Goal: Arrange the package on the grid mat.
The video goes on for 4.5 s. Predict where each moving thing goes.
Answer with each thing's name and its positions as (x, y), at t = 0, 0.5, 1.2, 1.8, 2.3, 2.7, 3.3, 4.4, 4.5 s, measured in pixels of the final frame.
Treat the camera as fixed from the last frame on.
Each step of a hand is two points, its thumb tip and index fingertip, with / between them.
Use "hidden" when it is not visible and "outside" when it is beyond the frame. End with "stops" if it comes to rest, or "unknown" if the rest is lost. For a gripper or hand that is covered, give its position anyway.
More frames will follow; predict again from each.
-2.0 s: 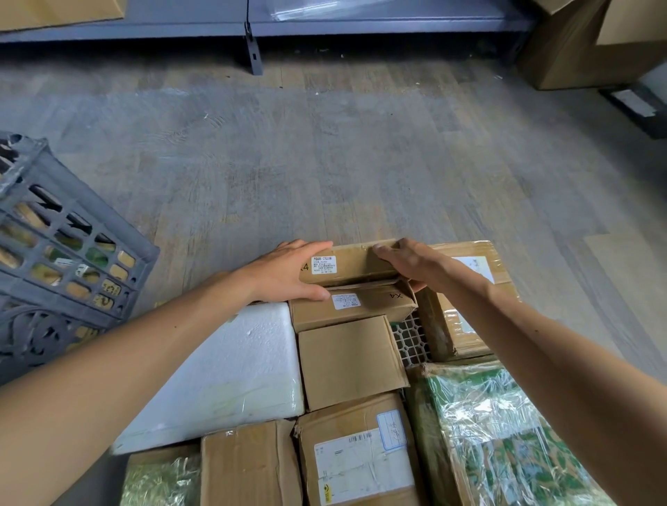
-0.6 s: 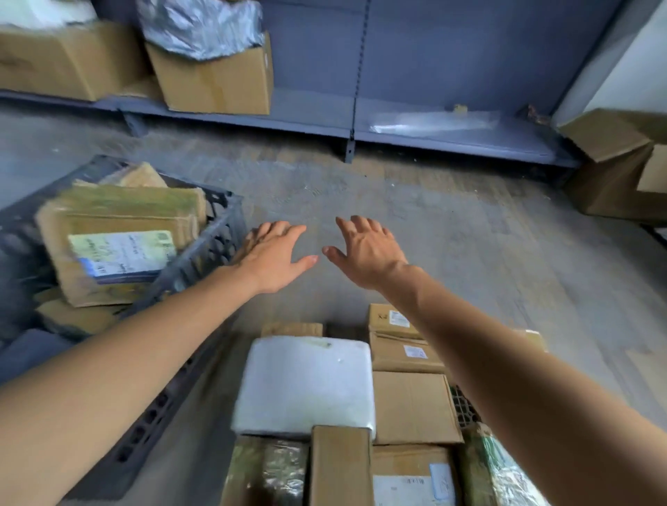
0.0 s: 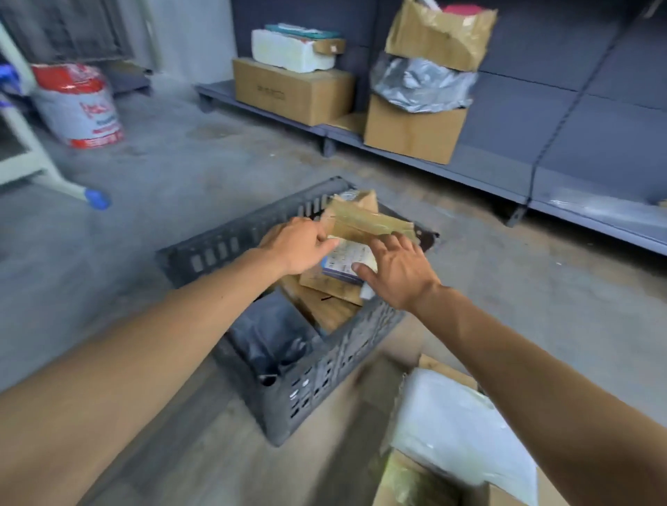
gray plastic mailer bag: (271, 332) (271, 339) (271, 316) (283, 219) (266, 234) (271, 255) (283, 254) (246, 183) (248, 184)
large tape-covered cardboard box: (360, 245) (360, 245) (360, 245) (360, 245) (360, 245) (360, 245) (361, 246) (365, 182) (365, 185)
small cardboard box with blue markings: (323, 305) (323, 305) (323, 305) (323, 305) (323, 305) (323, 305) (333, 308) (329, 235) (328, 238)
left hand: (338, 238)/(322, 245) (276, 327)/(252, 317) (261, 276)/(257, 272) (270, 152)/(273, 153) (266, 324)/(253, 304) (270, 341)/(247, 337) (329, 332)/(307, 322) (321, 215)/(323, 231) (319, 219)/(322, 235)
right hand: (356, 264)/(369, 239) (295, 312)/(321, 326) (284, 292)/(298, 287) (290, 215)/(328, 180) (278, 253)/(300, 206) (345, 239)/(359, 215) (371, 250)/(399, 223) (337, 302)/(346, 292) (338, 304)/(355, 302)

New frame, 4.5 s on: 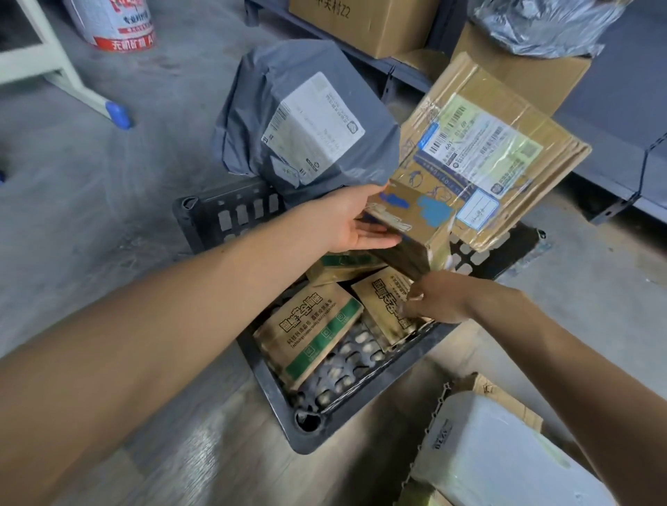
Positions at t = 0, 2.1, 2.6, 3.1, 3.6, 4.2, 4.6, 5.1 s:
gray plastic mailer bag: (304, 123) (275, 195) (275, 195) (275, 195) (275, 195) (275, 195) hidden hidden
large tape-covered cardboard box: (485, 151) (446, 251) (449, 244) stops
small cardboard box with blue markings: (411, 223) (343, 316) hidden hidden hidden hidden hidden hidden
small brown box with large shipping label: hidden (443, 199) (432, 223) (418, 218) (450, 179) outside outside outside
left hand: (394, 190)/(391, 210) outside (423, 234)/(408, 213) (420, 188)/(409, 187) (440, 141)/(420, 111) outside outside outside
right hand: (396, 305)/(414, 302) (418, 222)/(416, 233) (407, 249)/(425, 237) (398, 235)/(437, 219) (446, 220)/(490, 186) outside outside outside

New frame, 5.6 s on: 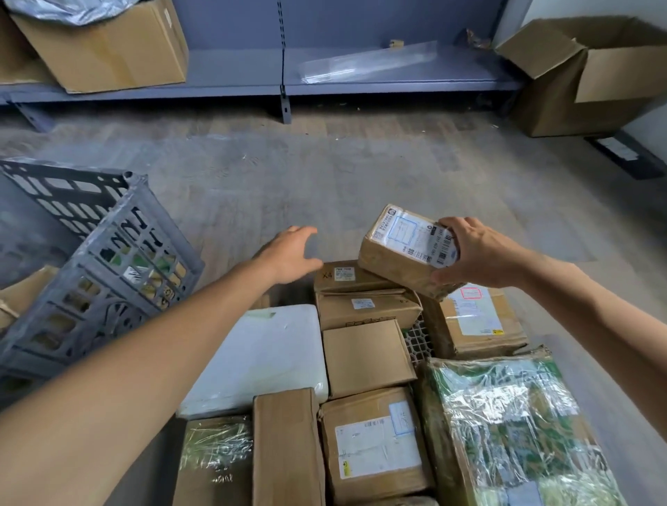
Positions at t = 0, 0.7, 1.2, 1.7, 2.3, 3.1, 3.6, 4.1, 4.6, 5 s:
narrow brown box marked X4: (352, 275) (352, 275) (352, 275) (352, 275) (376, 271) (391, 272) (335, 243) (329, 240) (374, 238) (417, 296)
printed cardboard box with green stripe: (367, 308) (367, 308) (367, 308) (367, 308) (367, 308) (366, 303) (323, 279) (319, 275) (330, 259) (330, 259)
small brown box with large shipping label: (410, 248) (238, 243) (264, 273) (409, 256) (449, 260) (473, 245) (440, 255) (418, 262) (463, 223) (454, 240)
left hand: (323, 262)/(315, 225) (230, 315)/(226, 299) (219, 285)/(221, 284) (313, 277)/(310, 248) (359, 289)/(358, 249) (365, 282)/(381, 250) (316, 258)/(323, 228) (310, 258)/(314, 223) (343, 242)/(368, 218) (385, 279)/(426, 271)
right hand: (429, 277)/(436, 218) (266, 271)/(278, 219) (290, 288)/(296, 230) (422, 266)/(436, 217) (458, 269)/(473, 225) (480, 252)/(502, 217) (454, 275)/(462, 235) (432, 284)/(441, 238) (463, 230)/(484, 232) (445, 258)/(484, 233)

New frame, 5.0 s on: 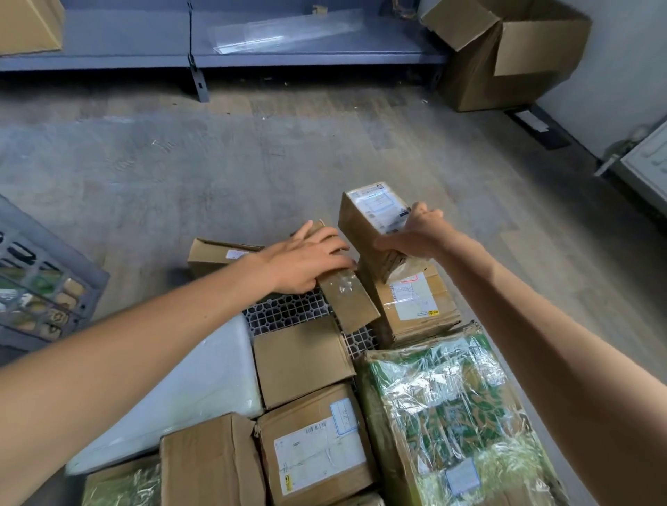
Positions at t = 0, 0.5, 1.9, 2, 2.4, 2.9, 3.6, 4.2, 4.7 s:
narrow brown box marked X4: (344, 292) (352, 311) (298, 324) stops
printed cardboard box with green stripe: (221, 258) (221, 258) (221, 258) (218, 271) (199, 265) (207, 283) (241, 291) (201, 268) (215, 276)
small brown box with large shipping label: (379, 226) (380, 244) (404, 259) stops
left hand: (315, 273)/(357, 260) (323, 284)/(375, 276) (211, 273)/(236, 232) (202, 269)/(231, 233) (222, 267)/(236, 240) (232, 290)/(243, 256) (256, 293)/(259, 256) (226, 271)/(229, 236) (231, 278)/(232, 244)
right hand: (374, 245)/(412, 214) (367, 271)/(413, 235) (298, 270)/(297, 231) (286, 271)/(283, 234) (279, 264)/(268, 233) (295, 272)/(277, 249) (321, 278)/(304, 253) (322, 232)/(328, 207) (326, 267)/(327, 240)

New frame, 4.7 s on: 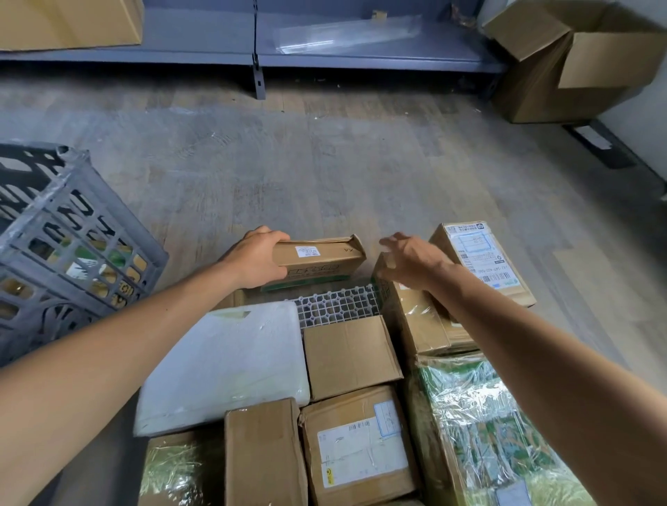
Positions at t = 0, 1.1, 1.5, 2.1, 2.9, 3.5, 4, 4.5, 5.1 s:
printed cardboard box with green stripe: (311, 261) (270, 245) (279, 252) (278, 244) (228, 246) outside outside outside (271, 250)
small brown box with large shipping label: (482, 263) (337, 276) (342, 300) (348, 299) stops
left hand: (287, 269)/(290, 236) (249, 258)/(244, 225) (257, 263)/(256, 231) (243, 252)/(247, 223) (171, 252)/(183, 209) outside outside outside (253, 265)/(245, 233)
right hand: (380, 267)/(381, 240) (313, 305)/(303, 239) (319, 319)/(306, 269) (335, 239)/(348, 209) (284, 238)/(283, 197) outside outside outside (244, 234)/(233, 193)

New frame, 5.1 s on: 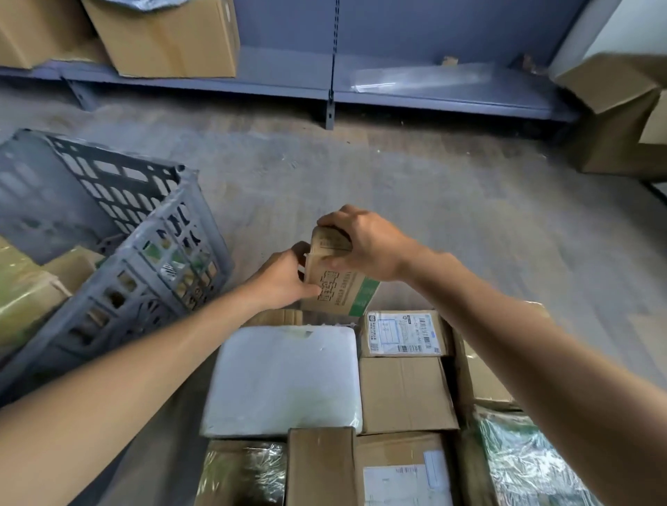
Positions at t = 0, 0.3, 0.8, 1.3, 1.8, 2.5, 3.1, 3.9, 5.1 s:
printed cardboard box with green stripe: (342, 276) (337, 275) (331, 282) (319, 297) (329, 303) stops
left hand: (323, 289)/(318, 257) (319, 288)/(314, 262) (315, 299)/(310, 271) (271, 316)/(274, 307) (267, 304)/(269, 294) (263, 295)/(259, 317) (258, 301)/(252, 319) (246, 263)/(226, 276) (272, 356)/(245, 337)
right hand: (326, 261)/(319, 221) (319, 254)/(311, 220) (306, 258)/(302, 235) (299, 289)/(291, 257) (308, 302)/(307, 250) (315, 302)/(316, 257) (360, 238)/(362, 252) (417, 259)/(428, 258) (513, 398)/(543, 352)

